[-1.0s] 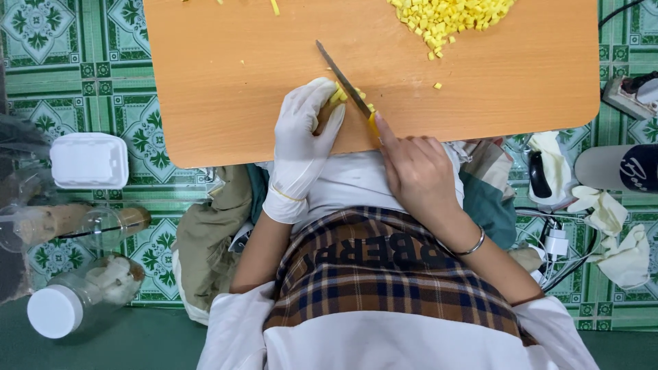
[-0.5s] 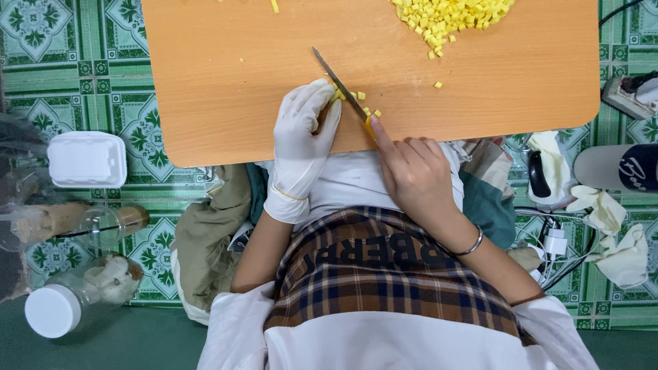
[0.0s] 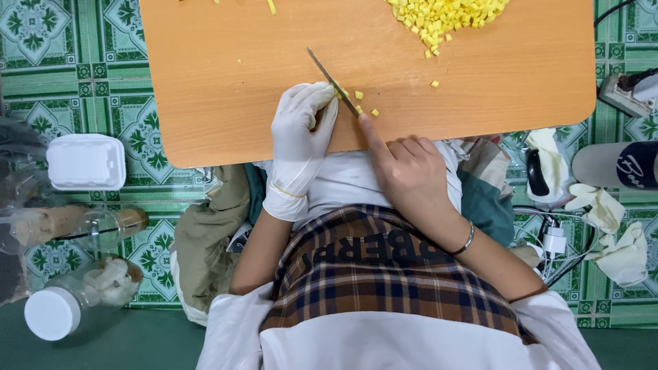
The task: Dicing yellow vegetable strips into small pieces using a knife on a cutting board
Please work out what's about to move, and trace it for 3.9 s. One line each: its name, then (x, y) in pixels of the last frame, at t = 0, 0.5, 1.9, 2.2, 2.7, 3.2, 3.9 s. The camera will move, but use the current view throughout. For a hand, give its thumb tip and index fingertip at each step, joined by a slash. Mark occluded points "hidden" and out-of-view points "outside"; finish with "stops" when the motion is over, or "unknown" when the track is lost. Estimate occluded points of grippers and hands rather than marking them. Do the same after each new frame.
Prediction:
yellow-handled knife: (349, 104) (386, 86) (358, 109) (357, 110) (356, 112) (362, 108) (356, 111)
left hand: (338, 100)/(335, 92) (336, 101)/(336, 92) (337, 104)/(326, 84) stops
right hand: (380, 140)/(361, 122) (406, 131)/(404, 92) (387, 153)/(376, 125) (387, 154)/(376, 126) (384, 155)/(371, 127) (387, 151)/(379, 123) (382, 156)/(370, 128)

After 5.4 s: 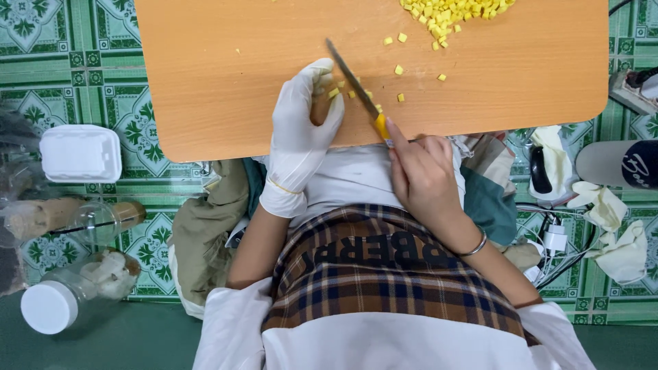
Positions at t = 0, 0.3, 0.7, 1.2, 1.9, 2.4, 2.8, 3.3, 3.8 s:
yellow-handled knife: (368, 104) (360, 108) (360, 107) (378, 107) (441, 58) (359, 108) (358, 111) (358, 110) (351, 109)
right hand: (392, 150)/(391, 119) (387, 155)/(383, 124) (386, 156)/(381, 123) (403, 148)/(396, 116) (462, 104)/(466, 75) (390, 156)/(386, 123) (389, 159)/(384, 127) (388, 159)/(383, 127) (382, 153)/(365, 126)

